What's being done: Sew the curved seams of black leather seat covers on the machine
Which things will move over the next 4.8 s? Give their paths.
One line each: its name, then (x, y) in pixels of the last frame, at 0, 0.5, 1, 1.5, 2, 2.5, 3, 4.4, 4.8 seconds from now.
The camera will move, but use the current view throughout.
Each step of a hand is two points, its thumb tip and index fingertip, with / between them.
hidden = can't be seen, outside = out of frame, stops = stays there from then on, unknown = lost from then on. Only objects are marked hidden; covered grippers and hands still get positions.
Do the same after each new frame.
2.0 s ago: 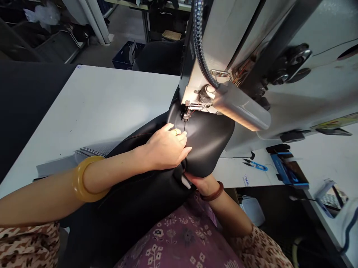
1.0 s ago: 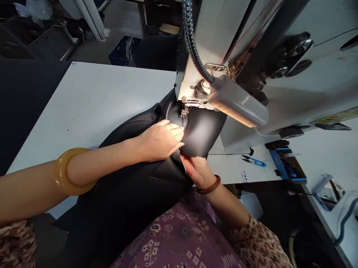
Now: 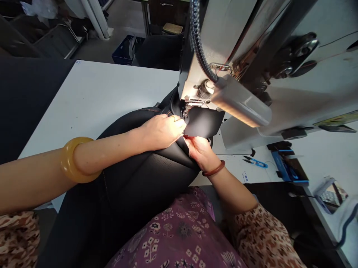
black leather seat cover: (145, 171) (145, 180) (146, 171) (145, 169) (144, 165) (142, 163) (146, 160) (144, 164) (143, 164)
left hand: (180, 133)/(183, 127) (190, 153)/(179, 139) (186, 144)/(178, 133) (185, 149)/(179, 132) (182, 137)/(177, 124) stops
right hand: (190, 114)/(177, 120) (193, 139)/(191, 137) (186, 129)/(186, 129) (187, 131)/(186, 131) (193, 127)/(190, 125) (195, 122)/(189, 121) (195, 122)/(187, 117) (196, 123)/(190, 123) (195, 123)/(189, 122)

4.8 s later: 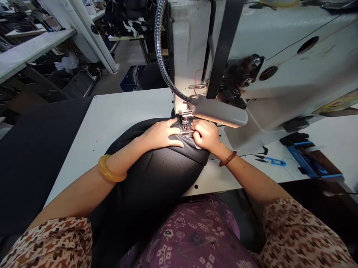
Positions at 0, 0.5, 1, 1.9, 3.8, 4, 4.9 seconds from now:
black leather seat cover: (154, 175) (154, 175) (150, 159) (180, 153) (190, 156) (189, 155) (197, 155)
left hand: (183, 145)/(179, 134) (183, 143)/(181, 132) (147, 191)/(167, 173) (165, 143)/(174, 136) (173, 143)/(184, 136) (173, 141)/(184, 135) (175, 141)/(184, 131)
right hand: (196, 131)/(191, 130) (196, 130)/(191, 130) (197, 131)/(191, 122) (171, 153)/(181, 150) (187, 136)/(186, 136) (187, 138)/(190, 140) (193, 127)/(195, 124)

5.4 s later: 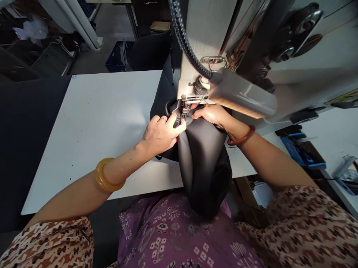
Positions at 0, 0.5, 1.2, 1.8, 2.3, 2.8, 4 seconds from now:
left hand: (172, 132)/(183, 121) (172, 131)/(182, 121) (171, 131)/(182, 120) (172, 133)/(182, 121) (172, 134)/(183, 120) (172, 134)/(182, 121) (210, 124)/(201, 127)

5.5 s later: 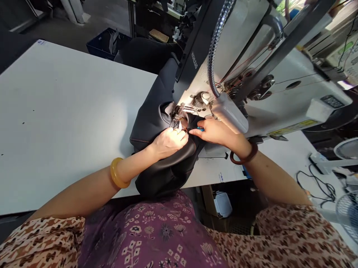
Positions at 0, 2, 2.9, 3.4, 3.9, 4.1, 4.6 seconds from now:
black leather seat cover: (165, 130) (159, 143) (167, 148) (171, 152) (174, 153) (174, 152) (173, 148)
left hand: (182, 137)/(185, 135) (137, 162)/(137, 160) (156, 135)/(172, 131) (161, 136)/(171, 133) (159, 131)/(171, 126) (156, 133)/(170, 131) (156, 146)/(154, 128)

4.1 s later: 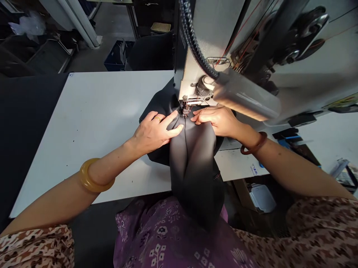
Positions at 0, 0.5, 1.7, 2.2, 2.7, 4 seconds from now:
black leather seat cover: (189, 149) (187, 145) (188, 141) (185, 139) (181, 135) (189, 140)
left hand: (168, 132)/(181, 127) (170, 145)/(165, 127) (170, 138)/(182, 133) (169, 127)/(180, 120) (159, 133)/(161, 117) (175, 144)/(184, 137)
right hand: (197, 125)/(195, 127) (203, 130)/(196, 135) (203, 138)/(202, 139) (199, 122)/(197, 123) (195, 147)/(207, 148) (215, 132)/(199, 121)

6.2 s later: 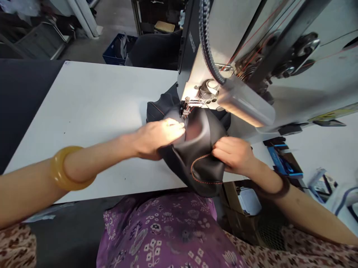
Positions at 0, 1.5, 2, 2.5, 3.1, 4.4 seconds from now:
black leather seat cover: (190, 143) (203, 140) (193, 142) (188, 141) (185, 139) (188, 135)

